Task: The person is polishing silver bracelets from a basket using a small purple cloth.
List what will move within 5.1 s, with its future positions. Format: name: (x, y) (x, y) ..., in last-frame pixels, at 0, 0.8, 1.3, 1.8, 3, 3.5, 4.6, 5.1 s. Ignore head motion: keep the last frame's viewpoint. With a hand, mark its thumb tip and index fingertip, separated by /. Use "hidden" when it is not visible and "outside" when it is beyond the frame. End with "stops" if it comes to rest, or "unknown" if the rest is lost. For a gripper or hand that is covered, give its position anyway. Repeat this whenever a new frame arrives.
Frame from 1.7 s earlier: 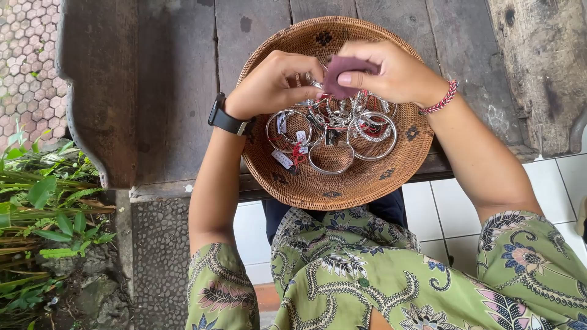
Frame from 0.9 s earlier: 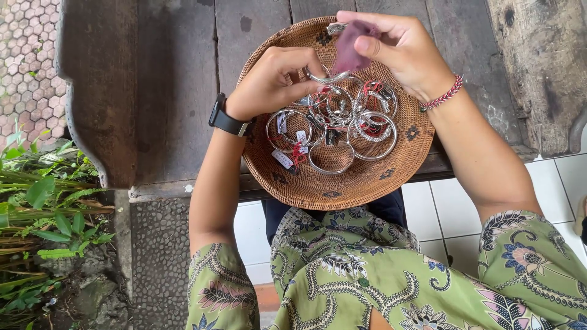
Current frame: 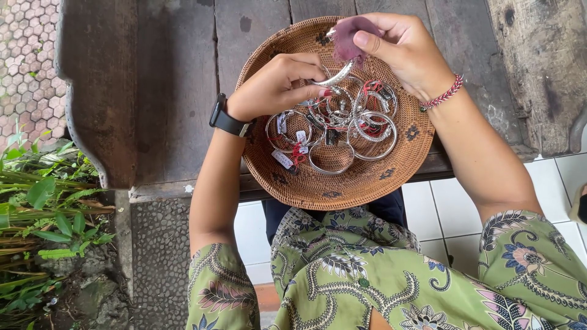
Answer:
small purple polishing cloth: (351, 39) (350, 39) (356, 40) (356, 40) (355, 46) (356, 43) (360, 36) (345, 58)
engraved silver cuff bracelet: (334, 62) (336, 64) (335, 52) (335, 51) (341, 63) (336, 55) (338, 56) (332, 43)
left hand: (330, 94)/(321, 96) (324, 89)/(327, 88) (326, 75)/(325, 74) (322, 72)/(324, 68) (327, 83)/(324, 86) (326, 77)/(322, 78) (328, 78)/(323, 78) (324, 77)/(314, 79)
right hand: (353, 39)/(338, 31) (350, 42)/(340, 25) (352, 38)/(344, 23) (352, 40)/(345, 13) (351, 39)/(346, 39) (350, 45)/(343, 27) (350, 32)/(359, 40) (340, 67)/(338, 18)

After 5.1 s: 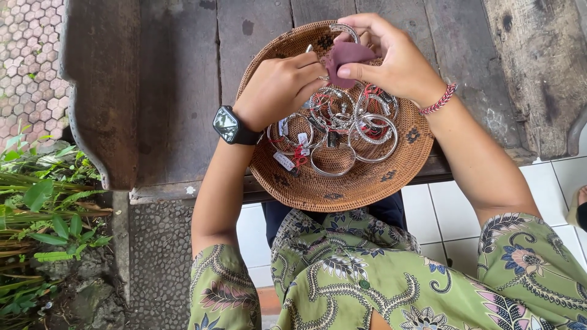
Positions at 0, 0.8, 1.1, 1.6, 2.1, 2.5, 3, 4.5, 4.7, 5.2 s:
small purple polishing cloth: (347, 63) (355, 53) (350, 60) (345, 68) (345, 70) (346, 76) (346, 78) (349, 77) (356, 55) (355, 57)
engraved silver cuff bracelet: (334, 48) (325, 48) (321, 63) (323, 49) (319, 57) (320, 65) (321, 68) (326, 61) (332, 48) (329, 56)
left hand: (326, 81)/(316, 83) (312, 58)/(313, 71) (321, 68)/(317, 81) (306, 47)/(310, 62) (308, 53)/(313, 68) (315, 64)/(312, 79) (316, 64)/(313, 78) (319, 66)/(327, 60) (325, 75)/(322, 66) (317, 62)/(314, 77)
right hand: (341, 72)/(340, 24) (345, 55)/(352, 61) (340, 63)/(368, 82) (337, 73)/(342, 62) (340, 69)/(333, 68) (339, 74)/(357, 92) (336, 82)/(334, 73) (339, 73)/(337, 68) (351, 47)/(350, 39) (352, 46)/(339, 45)

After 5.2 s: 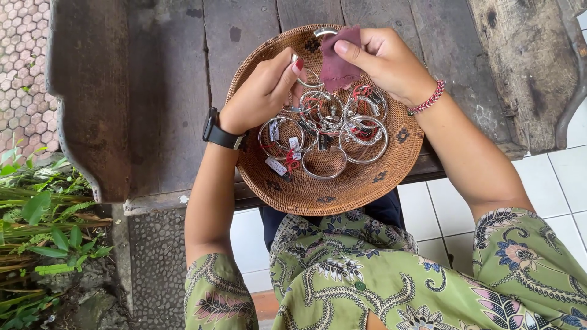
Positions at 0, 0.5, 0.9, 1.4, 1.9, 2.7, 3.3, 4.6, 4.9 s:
small purple polishing cloth: (340, 59) (340, 65) (337, 73) (336, 78) stops
engraved silver cuff bracelet: (315, 59) (313, 74) (311, 76) (310, 89) (311, 93) stops
left hand: (302, 65)/(300, 81) (297, 65)/(294, 88) (295, 59)/(288, 82) (299, 67)/(287, 83) (301, 71)/(290, 87) (303, 74)/(289, 88) (303, 72)/(289, 85) (303, 76)/(287, 85) (309, 83)/(290, 91)
right hand: (336, 48)/(324, 47) (333, 57)/(330, 53) (330, 69)/(320, 50) (329, 75)/(318, 68) (330, 78)/(318, 70) (328, 78)/(317, 73) (328, 73)/(315, 68) (327, 79)/(315, 70) (325, 78)/(314, 73)

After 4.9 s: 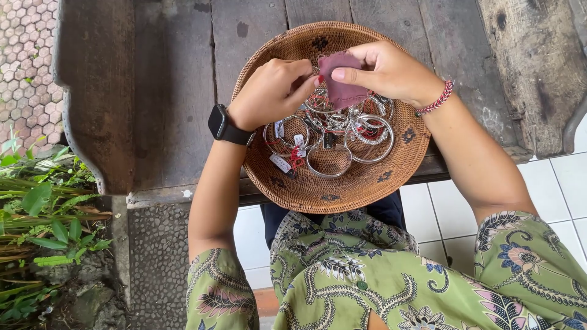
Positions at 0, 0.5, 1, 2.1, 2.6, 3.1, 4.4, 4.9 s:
small purple polishing cloth: (342, 79) (342, 77) (345, 76) (343, 74) (347, 63) (352, 70) (352, 59) (352, 57)
engraved silver cuff bracelet: (318, 93) (317, 86) (317, 79) (316, 76) (317, 67) (322, 72) (327, 66) (327, 65)
left hand: (317, 81)/(298, 88) (309, 66)/(294, 76) (308, 62)/(294, 73) (320, 83)/(310, 96) (318, 80)/(306, 96) (317, 91)/(311, 103) (314, 77)/(300, 96) (312, 72)/(300, 93)
right hand: (334, 76)/(322, 71) (337, 73)/(325, 63) (339, 74)/(329, 62) (338, 71)/(327, 65) (350, 55)/(331, 44) (362, 69)/(342, 76) (357, 54)/(342, 66) (357, 52)/(356, 72)

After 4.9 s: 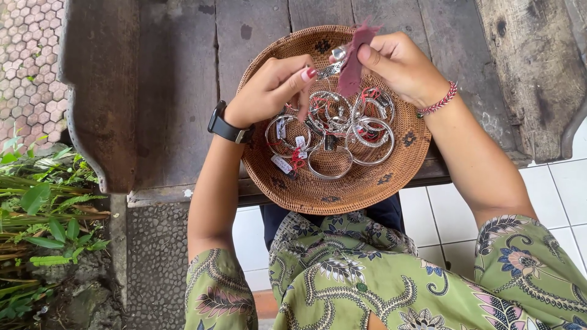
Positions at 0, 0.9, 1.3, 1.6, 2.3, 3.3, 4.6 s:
small purple polishing cloth: (355, 60) (350, 64) (352, 63) (350, 57) (349, 59) (343, 67) (350, 58)
left hand: (316, 73)/(303, 94) (317, 73)/(302, 95) (306, 58)/(299, 87) (314, 68)/(305, 92) (305, 59)/(302, 83) (307, 59)/(309, 74) (311, 68)/(310, 88)
right hand: (359, 54)/(358, 74) (357, 57)/(339, 62) (353, 60)/(333, 67) (356, 51)/(347, 71) (349, 58)/(336, 67) (339, 75)/(336, 52) (353, 47)/(346, 67)

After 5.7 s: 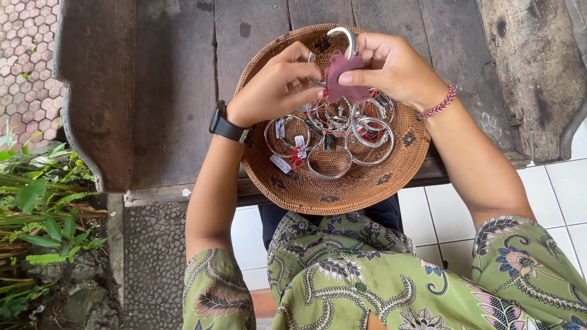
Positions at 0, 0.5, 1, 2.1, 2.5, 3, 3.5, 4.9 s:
small purple polishing cloth: (346, 78) (345, 62) (356, 50) (350, 53) (355, 49) (355, 52) (361, 52) (360, 62)
engraved silver cuff bracelet: (332, 55) (329, 57) (333, 63) (329, 65) (336, 63) (338, 73) (335, 67) (328, 64)
left hand: (323, 95)/(322, 87) (323, 85)/(317, 93) (318, 81)/(311, 101) (322, 80)/(309, 97) (324, 83)/(309, 99) (328, 95)/(305, 100) (325, 89)/(316, 91) (330, 92)/(313, 82)
right hand: (341, 81)/(358, 68) (346, 60)/(341, 24) (362, 36)/(339, 36) (352, 43)/(339, 44) (360, 34)/(351, 55) (357, 42)/(342, 40) (364, 43)/(345, 45) (355, 47)/(343, 59)

